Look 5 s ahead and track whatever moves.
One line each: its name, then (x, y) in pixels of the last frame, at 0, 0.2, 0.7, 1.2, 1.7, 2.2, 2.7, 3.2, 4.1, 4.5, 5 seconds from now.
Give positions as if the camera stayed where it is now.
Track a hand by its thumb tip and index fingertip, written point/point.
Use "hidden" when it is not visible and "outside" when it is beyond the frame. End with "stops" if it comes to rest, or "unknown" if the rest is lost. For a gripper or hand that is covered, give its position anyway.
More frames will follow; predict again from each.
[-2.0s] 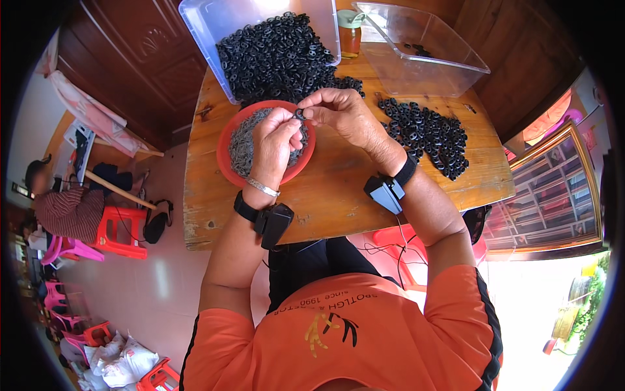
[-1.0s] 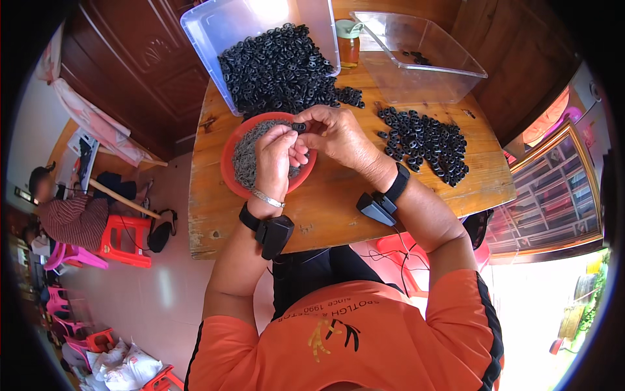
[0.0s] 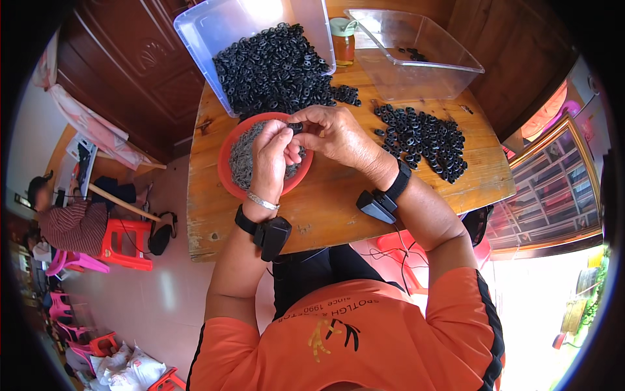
black plastic buckle frame: hidden hidden hidden hidden hidden hidden hidden hidden (310, 117) (295, 129) (292, 126)
left hand: (287, 127)/(293, 133) (285, 125)/(292, 132) (286, 125)/(293, 132) (286, 126)/(294, 131) (285, 128)/(297, 130) (270, 119)/(277, 124) (262, 118)/(270, 123) (261, 120)/(269, 124) (285, 125)/(295, 135) (290, 128)/(302, 135) (290, 127)/(291, 132)
right hand: (297, 142)/(293, 121) (296, 144)/(291, 123) (298, 143)/(292, 125) (298, 140)/(293, 125) (297, 140)/(293, 129) (384, 60)/(384, 56) (291, 153)/(288, 146) (283, 149)/(282, 146) (318, 120)/(311, 113) (302, 130)/(298, 127) (298, 129)/(296, 128)

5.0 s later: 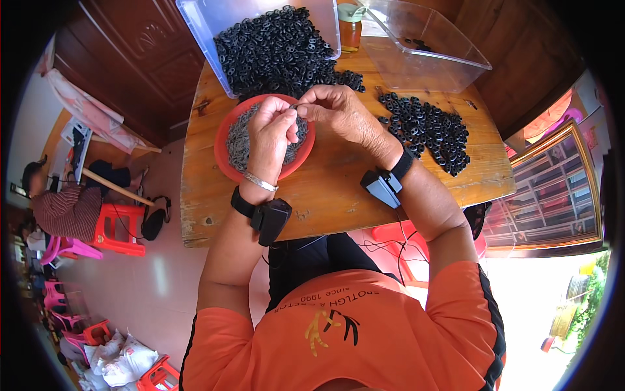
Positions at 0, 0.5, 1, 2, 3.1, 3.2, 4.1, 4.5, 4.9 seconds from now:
red bowl of gray pins: (265, 139) (265, 139) (274, 143) (283, 147) stops
black plastic buckle frame: (294, 108) (261, 95) (251, 93) (263, 96) (275, 102) (275, 101) (290, 106) stops
small gray pin: hidden hidden hidden (288, 134) (288, 119) (287, 123) (297, 106) stops
left hand: (292, 109)/(293, 114) (261, 96)/(266, 104) (251, 94)/(257, 101) (262, 95)/(268, 103) (276, 103)/(283, 111) (274, 101)/(282, 110) (289, 107)/(293, 115) (293, 112)/(295, 119) (292, 112)/(296, 120)
right hand: (300, 111)/(298, 111) (298, 148)/(296, 142) (302, 168)/(312, 159) (293, 135)/(286, 130) (294, 122)/(291, 119) (293, 124)/(292, 121) (303, 99)/(304, 104) (303, 103)/(305, 107) (303, 105)/(304, 110)

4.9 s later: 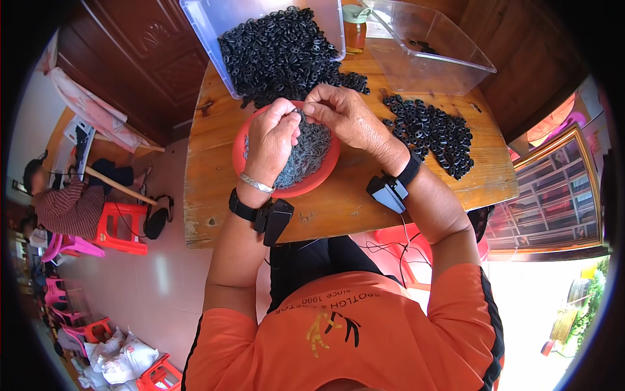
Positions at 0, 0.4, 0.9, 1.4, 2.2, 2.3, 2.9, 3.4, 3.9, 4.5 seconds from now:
right hand: (307, 108)/(308, 112) (307, 108)/(308, 113) (306, 109)/(310, 114) (303, 111)/(308, 111) (388, 121)/(388, 113) (383, 115)/(380, 113) (315, 111)/(306, 103) (308, 116)/(300, 111) (309, 112)/(303, 112) (312, 108)/(305, 108)

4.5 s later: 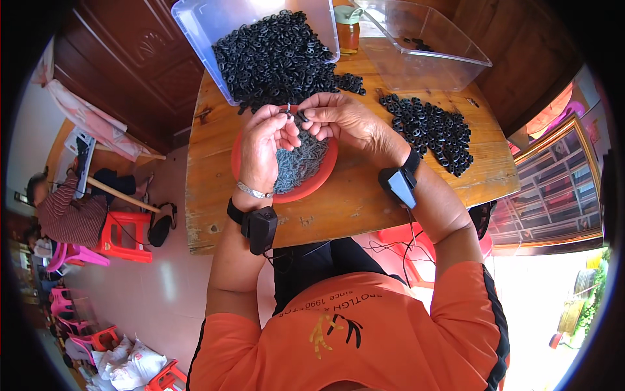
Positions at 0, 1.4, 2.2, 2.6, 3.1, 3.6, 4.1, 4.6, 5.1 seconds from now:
black plastic oval ring: hidden hidden hidden hidden hidden hidden (297, 120) (304, 115) (306, 104)
left hand: (279, 114)/(290, 120) (291, 117)/(297, 122) (297, 126)/(296, 129) (296, 126)/(296, 126) (289, 122)/(291, 127) (276, 116)/(284, 120) (284, 118)/(293, 123) (284, 116)/(293, 121) (291, 119)/(296, 124)
right hand: (307, 112)/(300, 112) (304, 120)/(300, 116) (309, 111)/(308, 116) (304, 115)/(306, 126) (325, 102)/(325, 102) (350, 94)/(351, 90) (302, 124)/(298, 120) (307, 121)/(304, 114) (313, 104)/(309, 100)

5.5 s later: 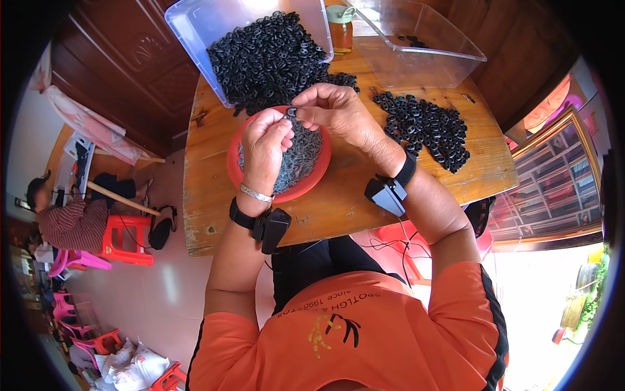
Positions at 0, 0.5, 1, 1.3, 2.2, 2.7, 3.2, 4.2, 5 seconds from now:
black plastic buckle frame: (287, 117) (287, 117) (291, 117) (293, 120) (295, 121) (295, 123) (385, 30) hidden hidden
black plastic oval ring: (292, 111) (289, 114) (292, 117) (295, 120) (296, 121) (296, 123) (385, 30) hidden hidden
right hand: (302, 113)/(295, 105) (297, 121)/(291, 113) (291, 132)/(293, 116) (295, 133)/(294, 117) (293, 131)/(290, 115) (294, 131)/(291, 121) (374, 42)/(380, 30) (367, 88)/(365, 90) (379, 94)/(382, 92)

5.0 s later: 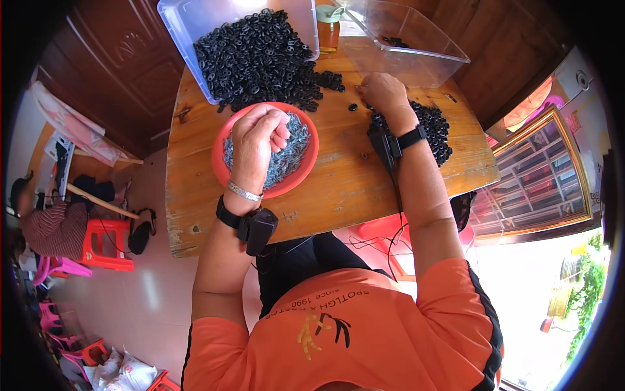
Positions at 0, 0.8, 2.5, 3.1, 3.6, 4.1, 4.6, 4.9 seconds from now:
black plastic buckle frame: hidden hidden hidden (287, 117) (282, 115) (262, 105) (257, 103) (267, 107)
right hand: (363, 92)/(366, 91) (327, 97)/(324, 87) (328, 106)/(326, 104) (297, 119)/(290, 117) (287, 117)/(286, 113) (287, 153)/(282, 146) (279, 125)/(279, 127) (283, 116)/(283, 120)

